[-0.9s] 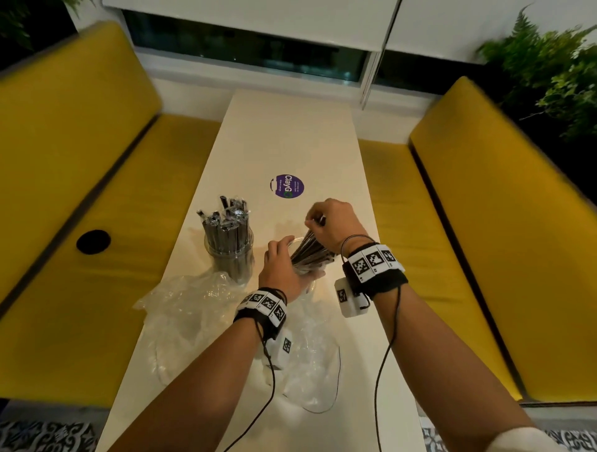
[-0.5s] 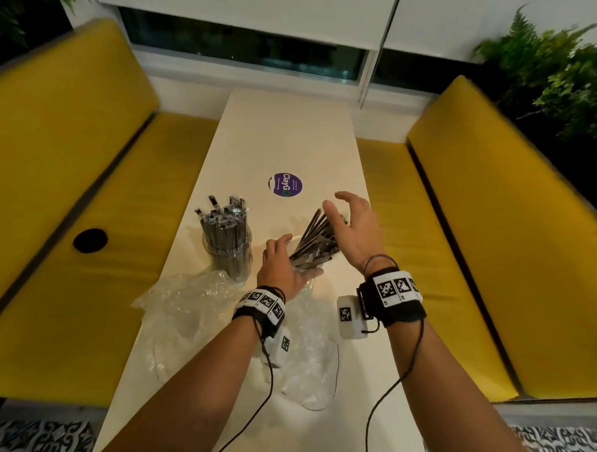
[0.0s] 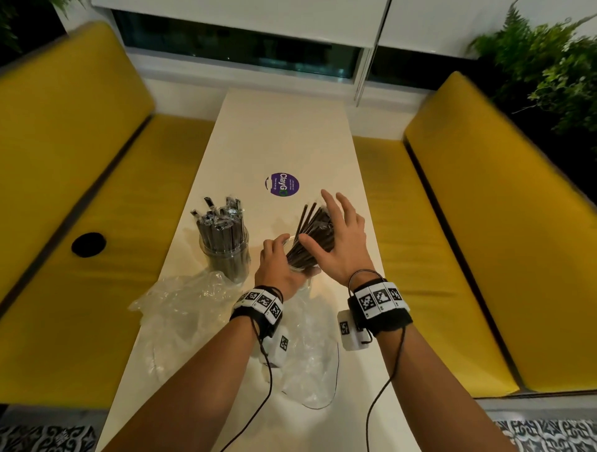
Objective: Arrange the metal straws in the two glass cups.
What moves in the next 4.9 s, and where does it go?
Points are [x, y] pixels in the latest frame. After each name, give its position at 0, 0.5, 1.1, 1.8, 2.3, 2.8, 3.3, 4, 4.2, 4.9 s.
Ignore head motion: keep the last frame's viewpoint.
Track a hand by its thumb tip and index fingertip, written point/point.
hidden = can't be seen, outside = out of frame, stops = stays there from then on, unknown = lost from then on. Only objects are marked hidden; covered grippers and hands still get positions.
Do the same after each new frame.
left hand: [316, 271]/[286, 237] [318, 270]/[287, 236] [319, 270]/[287, 237] [320, 270]/[283, 234] [266, 205]/[267, 201] [238, 260]/[210, 221] [244, 255]/[223, 224] [245, 254]/[223, 227] [243, 254]/[221, 225] [242, 254]/[219, 222]
right hand: [300, 237]/[324, 192] [322, 214]/[326, 204] [330, 206]/[328, 201] [320, 216]/[322, 199] [316, 191]/[303, 186] [216, 231]/[212, 210] [210, 212]/[206, 189] [221, 186]/[214, 185] [229, 187]/[229, 191] [217, 209]/[209, 193]

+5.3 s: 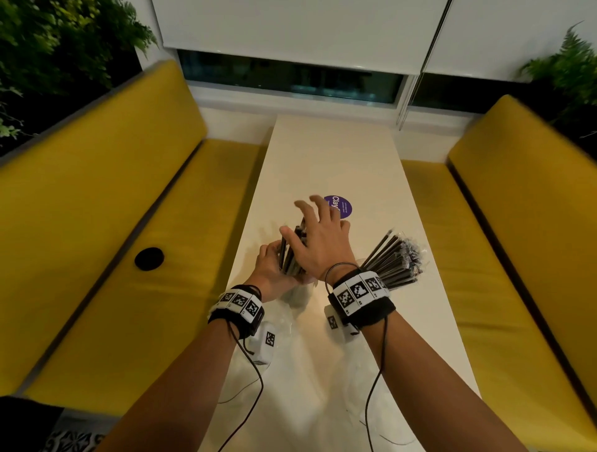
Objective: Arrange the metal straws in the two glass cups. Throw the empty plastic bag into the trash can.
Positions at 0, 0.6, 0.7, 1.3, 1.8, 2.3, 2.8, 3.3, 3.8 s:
clear plastic bag: [269, 363] [269, 363] [269, 363] [269, 363] [287, 389] [280, 398] [280, 431] [265, 373] [286, 437]
clear plastic bag: [368, 390] [368, 390] [368, 390] [368, 390] [335, 391] [318, 395] [300, 393] [285, 341] [286, 392]
left hand: [311, 280]/[283, 244] [310, 280]/[286, 245] [309, 282]/[286, 245] [279, 303]/[246, 266] [301, 349]/[279, 337] [312, 358]/[309, 340] [303, 364]/[312, 338] [268, 327]/[274, 316] [287, 402]/[281, 397]
right hand: [284, 228]/[295, 207] [294, 228]/[296, 215] [293, 237]/[293, 220] [359, 271]/[357, 277] [330, 377]/[332, 362] [300, 365]/[302, 345] [301, 339]/[305, 329] [298, 347]/[303, 344] [286, 413]/[296, 391]

